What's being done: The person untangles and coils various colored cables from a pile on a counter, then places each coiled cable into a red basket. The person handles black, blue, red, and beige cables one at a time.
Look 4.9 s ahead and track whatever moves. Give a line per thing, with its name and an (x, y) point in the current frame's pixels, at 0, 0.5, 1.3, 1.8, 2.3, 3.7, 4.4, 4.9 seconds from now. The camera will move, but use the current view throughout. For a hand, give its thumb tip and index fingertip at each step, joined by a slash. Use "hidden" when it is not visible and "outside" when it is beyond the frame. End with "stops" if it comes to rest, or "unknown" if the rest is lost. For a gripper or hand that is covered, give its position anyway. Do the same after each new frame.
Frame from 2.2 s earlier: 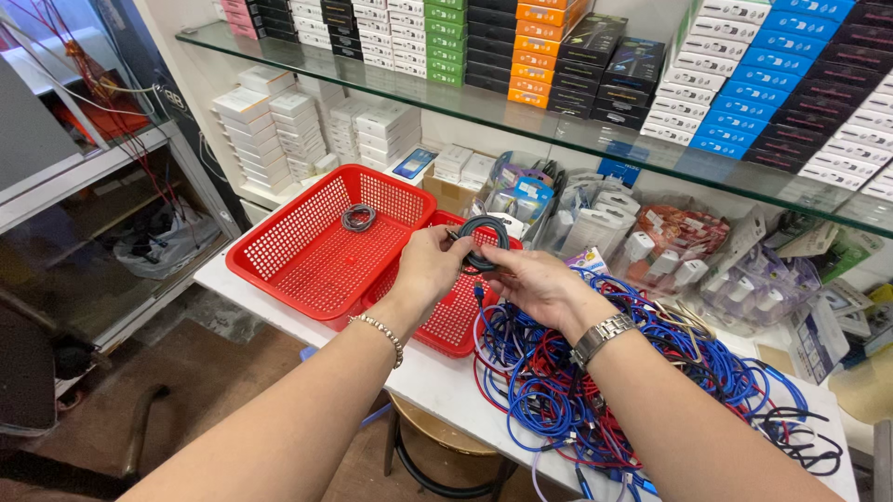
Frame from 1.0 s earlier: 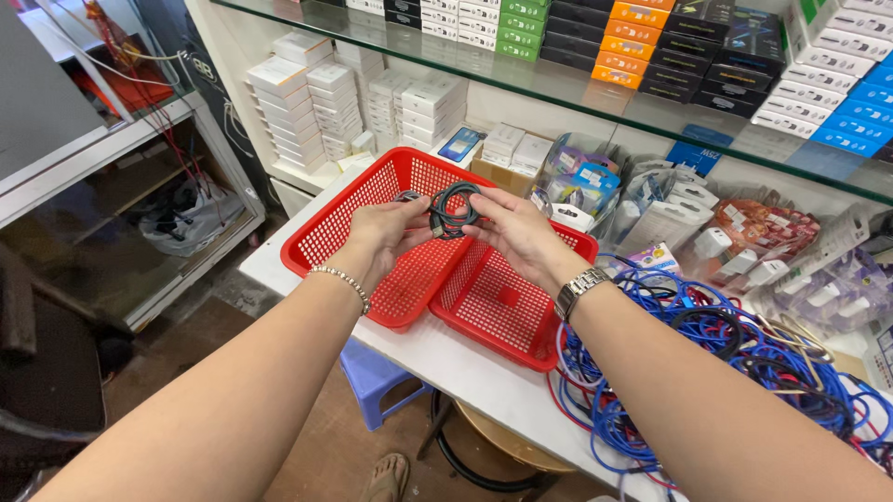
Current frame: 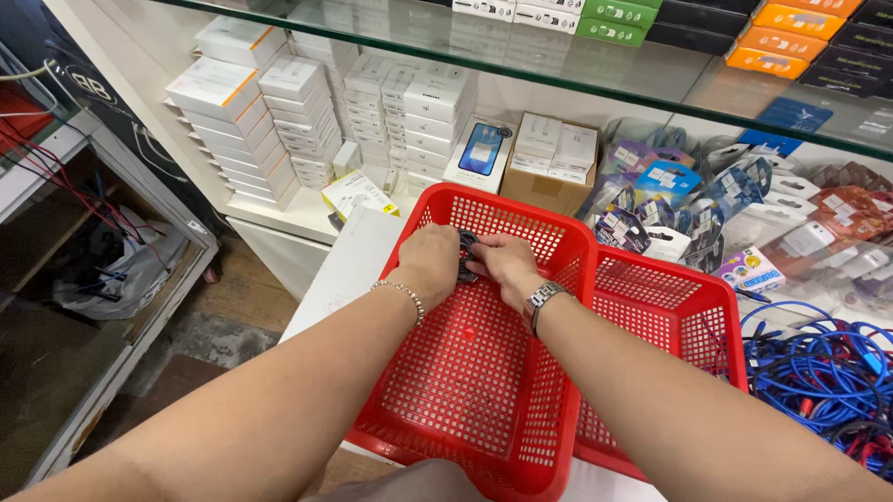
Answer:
dark gray coiled cable: (466, 252) (476, 252) (489, 281) stops
left hand: (446, 256)/(446, 245) (469, 257)/(451, 238) (872, 412)/(836, 357) outside outside outside outside outside
right hand: (474, 247)/(471, 245) (494, 235)/(500, 230) (810, 342)/(786, 315) outside outside outside outside outside

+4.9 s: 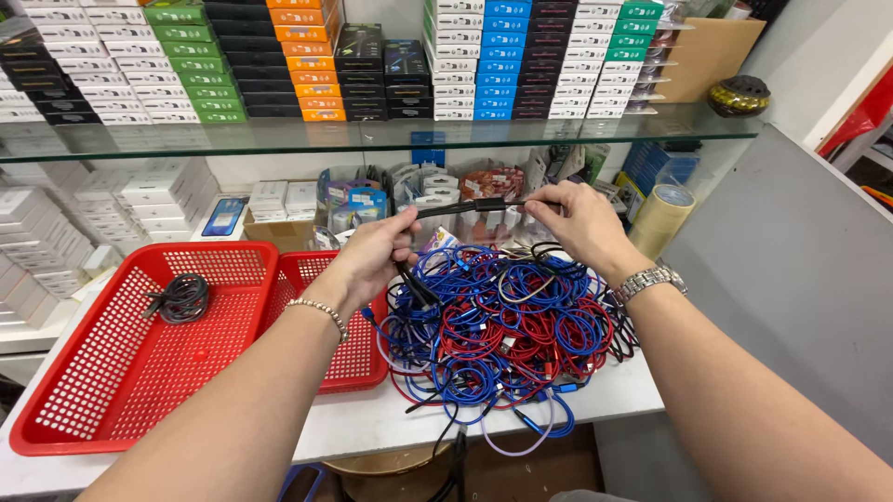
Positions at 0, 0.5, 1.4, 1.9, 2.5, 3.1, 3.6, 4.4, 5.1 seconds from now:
black multi-connector cable: (426, 230) (376, 240) (381, 204) (395, 228) (421, 221) (385, 248) (361, 234) (373, 203) (374, 289)
loose black cable: hidden hidden (488, 182) (483, 205) (590, 231) (624, 297) (588, 342) stops
left hand: (407, 207)/(412, 228) (364, 204)/(386, 217) (373, 162)/(393, 162) (406, 182)/(421, 197) (447, 223)/(456, 245) (397, 221)/(382, 253) (323, 160)/(339, 188) (322, 154)/(331, 160) (389, 280)/(384, 308)
right hand: (530, 207)/(528, 202) (447, 280)/(447, 277) (548, 117)/(531, 127) (505, 124)/(503, 142) (602, 207)/(603, 221) (628, 273)/(626, 263) (388, 248)/(375, 258) (425, 197)/(423, 223) (443, 211)/(421, 217)

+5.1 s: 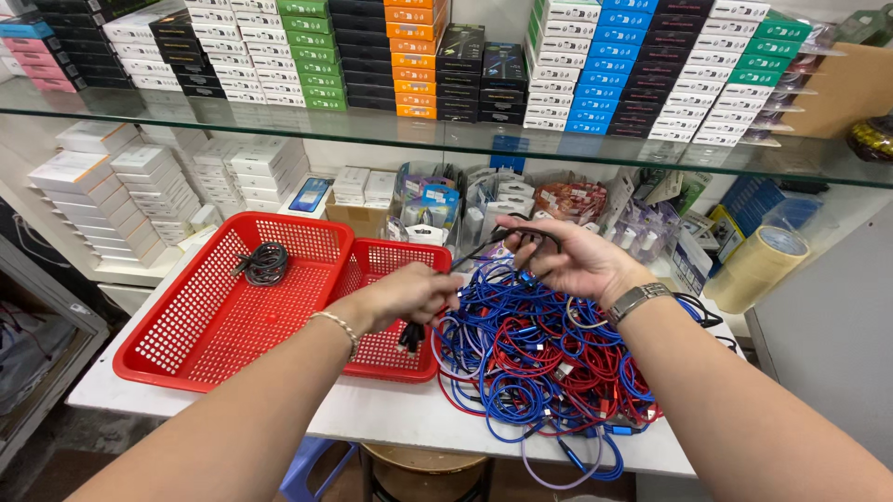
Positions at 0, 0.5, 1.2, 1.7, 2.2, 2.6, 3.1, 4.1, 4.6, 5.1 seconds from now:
black multi-connector cable: (444, 286) (390, 232) (461, 312) (412, 209) (371, 237) (442, 259) (423, 226) (476, 263) (437, 288) (406, 293)
left hand: (460, 279)/(451, 306) (343, 222)/(352, 205) (470, 287)/(451, 332) (378, 160)/(391, 159) (382, 184)/(376, 182) (442, 202)/(464, 230) (450, 212)/(458, 225) (466, 240)/(469, 244) (425, 269)/(439, 259) (413, 303)/(403, 283)
right hand: (526, 218)/(502, 221) (545, 279)/(533, 297) (689, 213)/(675, 221) (646, 202)/(621, 219) (412, 288)/(406, 330) (553, 199)/(543, 209) (446, 266)/(441, 255) (488, 237)/(474, 243) (453, 256)/(428, 273) (405, 280)/(411, 278)

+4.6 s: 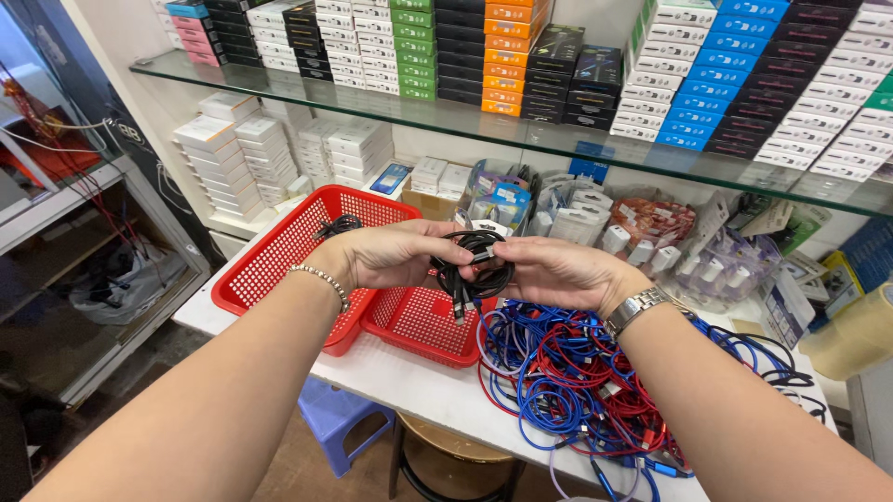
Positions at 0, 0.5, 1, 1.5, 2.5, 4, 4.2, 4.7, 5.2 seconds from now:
black multi-connector cable: (473, 265) (449, 270) (380, 253) (334, 210) (329, 220) stops
beige cable: (677, 304) (677, 304) (677, 304) (677, 304) (677, 304) (677, 304) (657, 314) (608, 230) (510, 263)
left hand: (471, 252)/(486, 246) (455, 286)/(450, 267) (388, 255)/(388, 250) (315, 202)/(317, 207) (298, 217)/(303, 208) (617, 309)/(612, 296) (625, 309)/(621, 302) (597, 219)/(609, 213) (484, 277)/(481, 287)
right hand: (500, 245)/(474, 258) (453, 263)/(459, 263) (387, 244)/(392, 244) (352, 206)/(359, 206) (358, 222)/(360, 223) (674, 308)/(680, 303) (688, 316)/(694, 294) (656, 213)/(652, 197) (707, 243)/(694, 231)

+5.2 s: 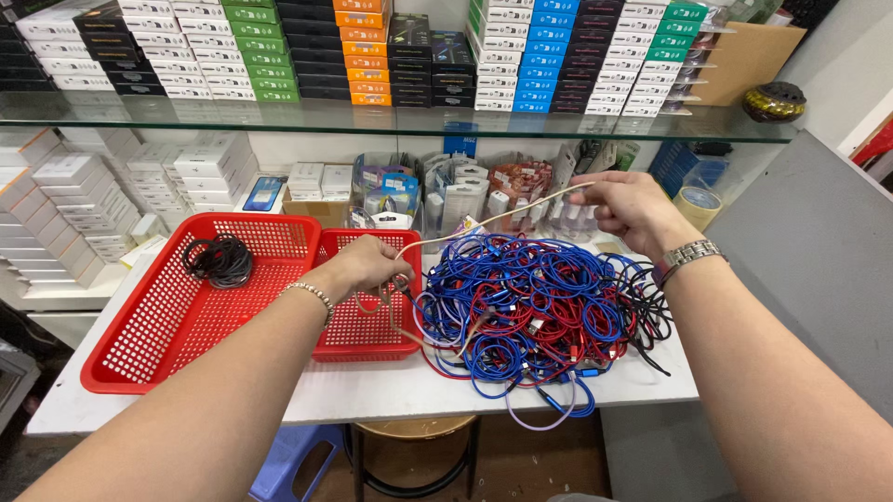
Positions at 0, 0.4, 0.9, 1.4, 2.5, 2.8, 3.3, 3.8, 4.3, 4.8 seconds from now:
beige cable: (440, 243) (451, 260) (462, 274) (459, 235) (480, 237) (466, 214) (474, 246) (495, 265) (474, 211) (478, 226)
left hand: (412, 265)/(411, 276) (460, 225)/(467, 235) (453, 289)/(458, 294) (458, 238)/(445, 236) (446, 205)/(460, 220) (436, 189)/(455, 200) (453, 218)/(464, 227) (498, 264)/(504, 273) (412, 209)/(413, 214) (463, 223)/(466, 231)
right hand: (583, 187)/(570, 180) (472, 236)/(466, 236) (530, 209)/(536, 229) (487, 223)/(482, 231) (497, 231)/(470, 241) (487, 214)/(467, 225) (493, 206)/(482, 231) (512, 231)/(498, 240) (561, 205)/(560, 226) (498, 230)/(488, 246)

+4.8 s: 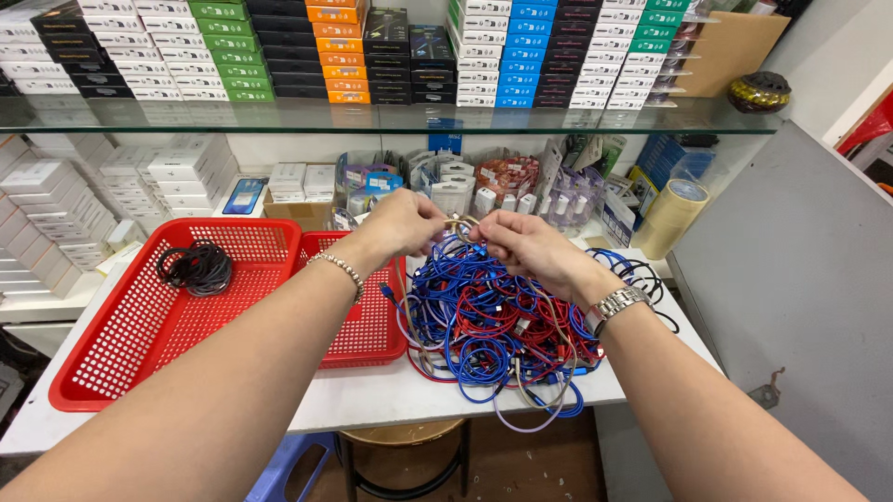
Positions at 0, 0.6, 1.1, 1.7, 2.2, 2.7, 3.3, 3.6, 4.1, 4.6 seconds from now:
beige cable: (459, 226) (481, 222) (469, 225) (486, 221) (485, 235) (492, 240) (475, 240) (486, 214) (474, 258) (523, 265)
loose black cable: (642, 286) (642, 286) (642, 286) (642, 286) (642, 286) (642, 286) (642, 286) (642, 286) (631, 382) (628, 394)
left hand: (445, 222)/(450, 229) (466, 183)/(478, 187) (452, 229)/(459, 235) (472, 213)/(481, 225) (466, 245)/(470, 252) (448, 228)/(462, 236) (436, 213)/(445, 229) (453, 222)/(458, 246) (427, 221)/(442, 237) (490, 229)/(504, 246)
right hand: (481, 229)/(471, 245) (508, 263)/(501, 289) (497, 232)/(482, 243) (500, 244)/(487, 237) (513, 256)/(513, 230) (542, 250)/(538, 263) (528, 257)/(514, 262) (535, 209)/(524, 223) (570, 272)/(599, 254) (613, 371)/(616, 377)

